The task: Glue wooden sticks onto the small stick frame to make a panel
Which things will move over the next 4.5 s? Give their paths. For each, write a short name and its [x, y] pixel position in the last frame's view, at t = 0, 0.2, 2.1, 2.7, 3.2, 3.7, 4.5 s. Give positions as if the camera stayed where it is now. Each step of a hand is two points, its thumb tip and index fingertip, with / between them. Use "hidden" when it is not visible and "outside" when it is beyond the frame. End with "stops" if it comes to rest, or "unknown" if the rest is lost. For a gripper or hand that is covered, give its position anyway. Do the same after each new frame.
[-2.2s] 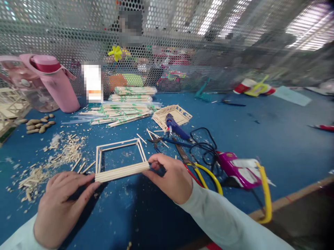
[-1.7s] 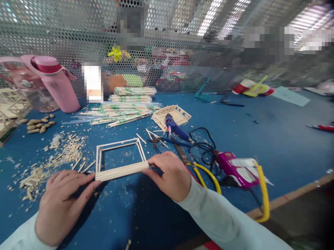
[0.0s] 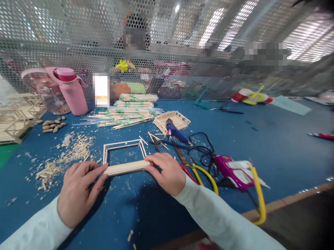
small wooden stick frame: [126, 158] [126, 159] [115, 171] stops
bunch of clear and green plastic wrappers: hidden hidden hidden [77, 199] [36, 162] [76, 192] [73, 177]
pair of wooden chopsticks: hidden hidden hidden hidden [94, 144] [82, 157] hidden
left hand: [103, 176]/[108, 165] [102, 177]/[102, 157] unknown
right hand: [145, 165]/[144, 162] [147, 165]/[148, 151] [152, 120]/[115, 167] [125, 121]/[126, 117] [116, 163]/[117, 170] [97, 161]/[108, 165] [125, 125]/[127, 122]

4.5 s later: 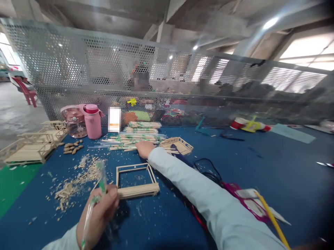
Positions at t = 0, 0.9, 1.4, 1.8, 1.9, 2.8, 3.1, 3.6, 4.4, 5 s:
bunch of clear and green plastic wrappers: [98, 193] [104, 192] [128, 215] [109, 203] [105, 199] [86, 150] [108, 181] [145, 233] [135, 226] [125, 207]
pair of wooden chopsticks: hidden [113, 175] [143, 183] hidden hidden hidden hidden hidden hidden hidden
pair of wooden chopsticks: hidden hidden hidden hidden hidden [114, 169] [116, 176] [168, 158] hidden hidden
left hand: [118, 187]/[115, 205] [119, 166]/[124, 168] [144, 205]/[145, 225] [124, 211]/[114, 224] [121, 199]/[112, 220] [107, 140]/[109, 148] [121, 162]/[124, 178] [149, 235]/outside [163, 241]/[146, 240] [131, 197]/[141, 202]
right hand: [133, 150]/[135, 146] [124, 210]/[130, 221] [134, 158]/[136, 179] [147, 129]/[152, 134] [141, 137]/[142, 136] [126, 191]/[135, 207] [123, 180]/[137, 193] [175, 119]/[172, 131] [133, 237]/[121, 218] [159, 169]/[155, 177]

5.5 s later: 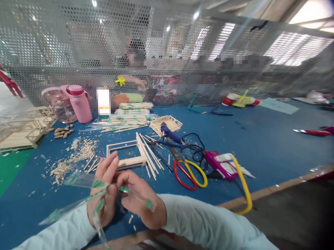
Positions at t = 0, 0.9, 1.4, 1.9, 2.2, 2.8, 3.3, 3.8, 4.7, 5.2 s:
bunch of clear and green plastic wrappers: [107, 191] [115, 184] [118, 181] [117, 182] [118, 188] [121, 181] [119, 179] [117, 179] [113, 176] hidden
left hand: [112, 184]/[117, 160] [117, 165]/[120, 178] [120, 180]/[127, 167] [121, 183]/[108, 195] [123, 193]/[125, 177] [123, 176]/[121, 187] [120, 174]/[118, 168] [121, 176]/[118, 168] [95, 161]/[96, 168] [102, 152]/[103, 147]
right hand: [120, 203]/[118, 193] [120, 189]/[119, 175] [118, 186]/[114, 193] [122, 178]/[120, 180] [119, 183]/[119, 183] [121, 170]/[118, 177] [126, 169]/[115, 177] [126, 176]/[119, 177] [144, 173]/[144, 191] unknown

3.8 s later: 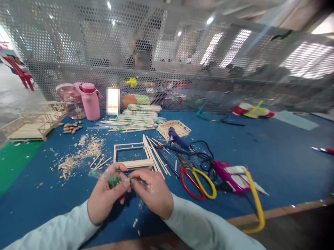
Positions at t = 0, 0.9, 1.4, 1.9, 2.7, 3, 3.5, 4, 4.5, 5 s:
single wooden stick: hidden hidden hidden hidden hidden [154, 147] [151, 167] [142, 167] [139, 164] [139, 153]
left hand: [130, 179]/[126, 170] [106, 160]/[106, 168] [111, 152]/[111, 147] [120, 167]/[120, 162] [117, 171]/[117, 161] [112, 166]/[111, 148] [116, 171]/[123, 169] [112, 159]/[119, 158] [112, 159]/[118, 161] [106, 153]/[101, 159]
right hand: [133, 179]/[126, 179] [153, 178]/[151, 196] unknown

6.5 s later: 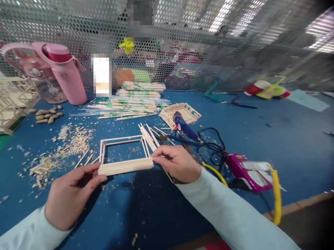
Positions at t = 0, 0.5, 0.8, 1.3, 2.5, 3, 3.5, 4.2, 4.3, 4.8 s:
single wooden stick: [137, 161] [137, 161] [138, 161] [133, 159] [137, 160] [137, 157] [136, 159] [137, 159] [137, 160] [143, 158]
left hand: [104, 175]/[99, 164] [105, 174]/[99, 164] [106, 172]/[100, 166] [102, 173]/[100, 165] [104, 172]/[101, 157] [102, 170]/[101, 160] [102, 173]/[102, 162] [110, 174]/[106, 157] [127, 173]/[126, 158] [147, 156]/[145, 165]
right hand: [154, 157]/[153, 160] [151, 164]/[152, 159] [152, 162]/[155, 169] [158, 164]/[158, 161] [154, 157]/[146, 157] [155, 154]/[148, 157] [150, 165]/[148, 159] [150, 164]/[148, 160] [150, 165]/[148, 160] [158, 161]/[150, 155]

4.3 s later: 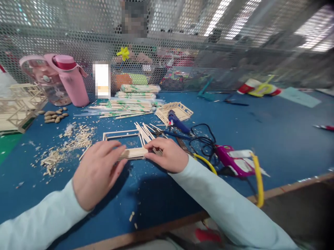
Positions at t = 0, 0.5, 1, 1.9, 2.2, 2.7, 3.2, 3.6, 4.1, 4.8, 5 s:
blue-handled cutting pliers: [167, 135] [167, 135] [167, 135] [167, 135] [166, 141] [169, 132] [208, 146] [157, 148] [151, 153] [167, 149] [166, 152]
single wooden stick: [135, 149] [140, 148] [140, 149] [133, 152] [128, 151] [154, 175] [154, 175] [128, 139] [132, 144] [142, 170] [147, 172]
left hand: [125, 158]/[125, 147] [143, 147]/[142, 155] [145, 147]/[142, 156] [141, 153]/[140, 155] [138, 150]/[138, 157] [156, 173]/[157, 182] [155, 175]/[158, 188] [132, 138]/[135, 148] [135, 147]/[135, 162] [146, 168]/[147, 180] [141, 180]/[159, 172]
right hand: [146, 154]/[144, 150] [153, 151]/[146, 146] [150, 147]/[147, 149] [166, 146]/[162, 142] [167, 151]/[171, 154] [209, 152]/[189, 160] [184, 200]/[163, 154] [173, 168]/[155, 140] [165, 168]/[150, 142] [172, 172]/[156, 159] [171, 159]/[174, 151]

